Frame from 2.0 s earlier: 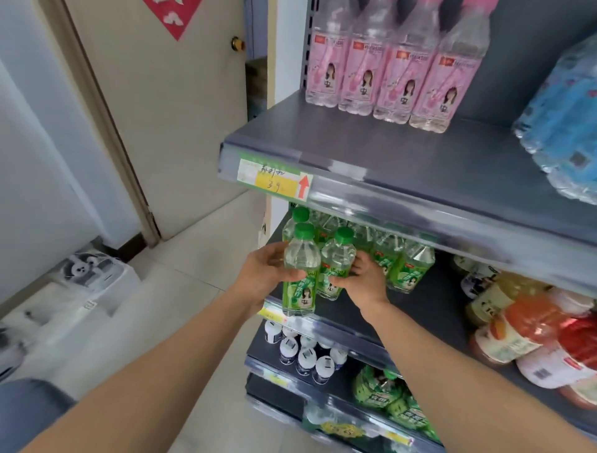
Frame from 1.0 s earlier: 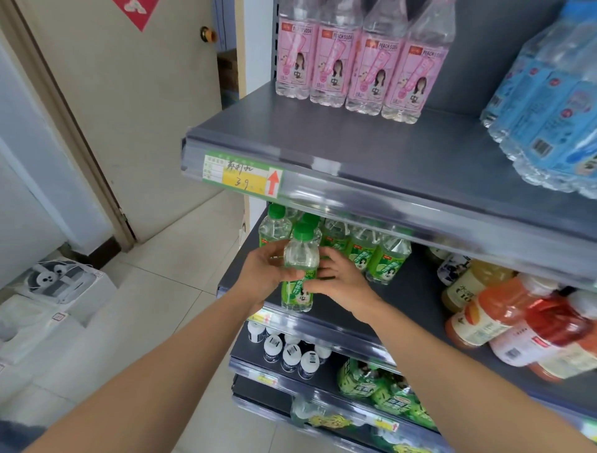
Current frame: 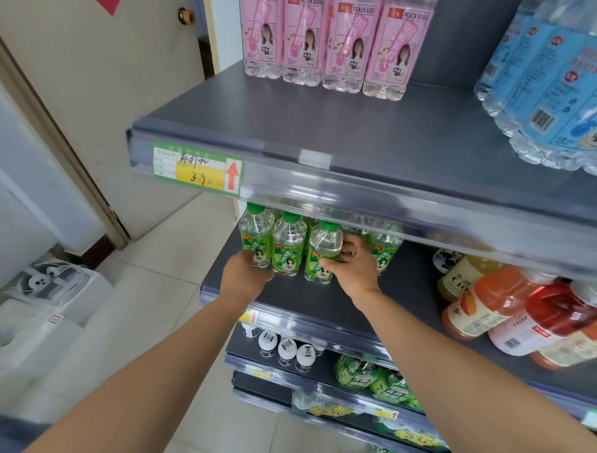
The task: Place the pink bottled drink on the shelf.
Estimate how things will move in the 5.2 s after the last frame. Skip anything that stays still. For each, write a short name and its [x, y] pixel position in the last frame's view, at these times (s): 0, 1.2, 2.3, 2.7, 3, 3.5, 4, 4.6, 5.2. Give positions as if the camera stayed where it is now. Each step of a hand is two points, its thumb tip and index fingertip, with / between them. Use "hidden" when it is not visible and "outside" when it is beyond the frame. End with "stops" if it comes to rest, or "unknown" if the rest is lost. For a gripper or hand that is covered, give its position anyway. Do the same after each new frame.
green-label clear bottle: hidden hidden outside outside outside outside outside [442, 371] [319, 297]
green-label clear bottle: hidden hidden outside outside outside outside outside [509, 367] [365, 276]
left hand: [272, 271]/[264, 267] [325, 287]/[306, 287] outside outside outside outside outside [452, 443]/[436, 375] [329, 352]/[320, 304]
right hand: [318, 262]/[335, 239] [402, 314]/[409, 311] outside outside outside outside outside [518, 417]/[491, 343] [351, 302]/[367, 280]

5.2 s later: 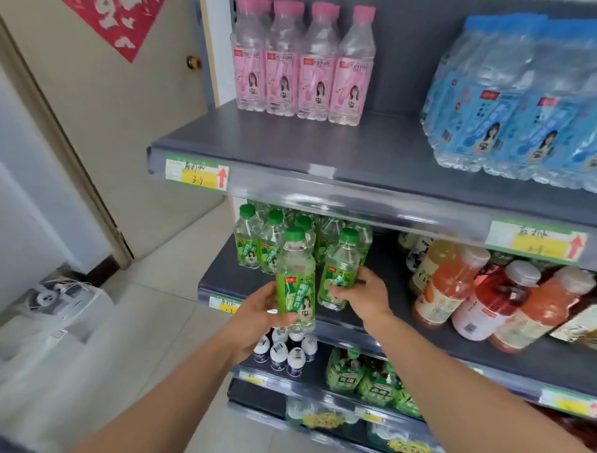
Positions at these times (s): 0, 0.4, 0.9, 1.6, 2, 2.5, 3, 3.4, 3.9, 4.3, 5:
green-label clear bottle: [296, 281] [286, 278] [298, 277] [362, 276] [353, 265] stops
green-label clear bottle: [340, 270] [330, 260] stops
left hand: [302, 324]/[297, 288] [286, 315]/[286, 283] [297, 313]/[297, 281] [332, 298]/[320, 267] [276, 272]/[251, 253] [262, 261]/[245, 234] [316, 283]/[293, 266] [498, 390]/[492, 364] outside outside outside
right hand: [327, 292]/[341, 274] [317, 282]/[337, 260] [324, 270]/[342, 265] [354, 283]/[370, 260] [344, 270]/[365, 247] [345, 274]/[363, 262] [406, 320]/[408, 316] outside outside outside outside

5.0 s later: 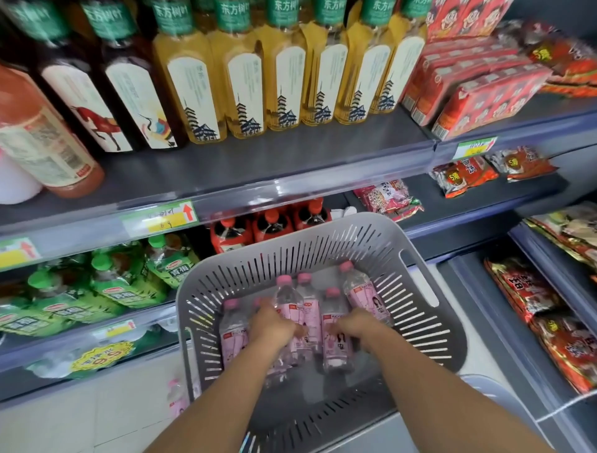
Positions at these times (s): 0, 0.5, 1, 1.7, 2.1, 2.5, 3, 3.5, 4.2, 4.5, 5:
pink peach soda bottle: [335, 329] [327, 318] [281, 278] hidden hidden hidden hidden hidden hidden hidden hidden
pink peach soda bottle: [291, 319] [294, 335] [199, 301] hidden hidden hidden hidden hidden hidden hidden hidden
left hand: [310, 337]/[279, 306] [308, 351]/[279, 308] [220, 339]/[199, 249] unknown
right hand: [324, 333]/[333, 328] [319, 319]/[325, 314] [265, 306]/[290, 262] unknown

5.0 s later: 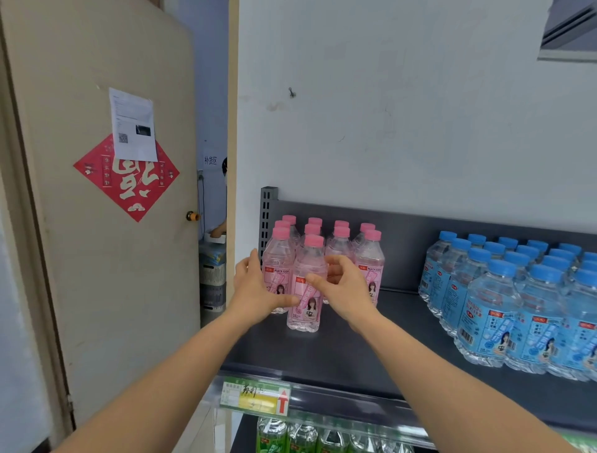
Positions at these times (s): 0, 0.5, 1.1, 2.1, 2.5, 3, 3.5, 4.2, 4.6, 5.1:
pink peach soda bottle: [307, 284] [310, 276] [308, 275] [306, 267] stops
left hand: [304, 299]/[258, 248] [286, 296]/[278, 259] [281, 295]/[281, 263] [453, 387]/[441, 359] outside outside outside outside outside outside
right hand: [306, 274]/[323, 257] [304, 272]/[326, 260] [304, 289]/[315, 279] outside/[572, 430] outside outside outside outside outside outside

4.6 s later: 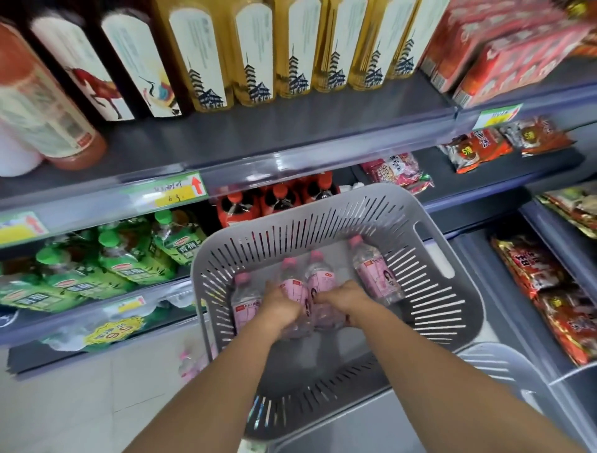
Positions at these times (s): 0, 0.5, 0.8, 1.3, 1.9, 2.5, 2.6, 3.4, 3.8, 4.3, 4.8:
pink peach soda bottle: [323, 290] [335, 282] [279, 294] hidden hidden hidden hidden hidden hidden hidden hidden
pink peach soda bottle: [295, 297] [290, 291] [205, 307] hidden hidden hidden hidden hidden hidden hidden hidden
left hand: [306, 321]/[280, 278] [307, 330]/[299, 279] [218, 377]/[212, 277] unknown
right hand: [308, 305]/[324, 300] [334, 302]/[336, 294] [250, 333]/[277, 291] unknown

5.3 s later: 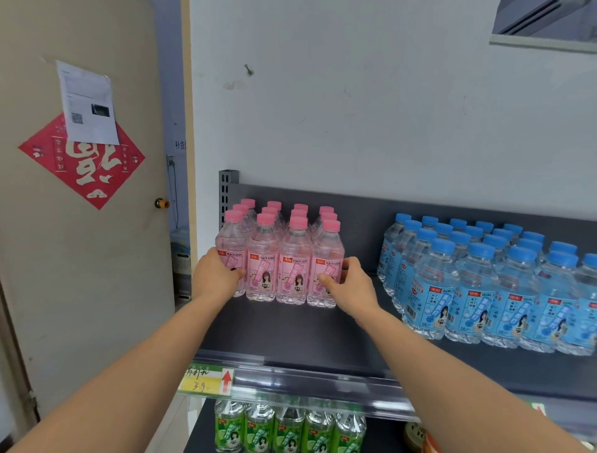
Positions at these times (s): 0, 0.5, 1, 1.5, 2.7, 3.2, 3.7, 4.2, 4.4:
left hand: [244, 270]/[227, 257] [276, 287]/[236, 258] outside/[443, 403] outside outside outside outside outside outside
right hand: [320, 274]/[337, 266] [373, 302]/[380, 289] outside outside outside outside outside outside outside

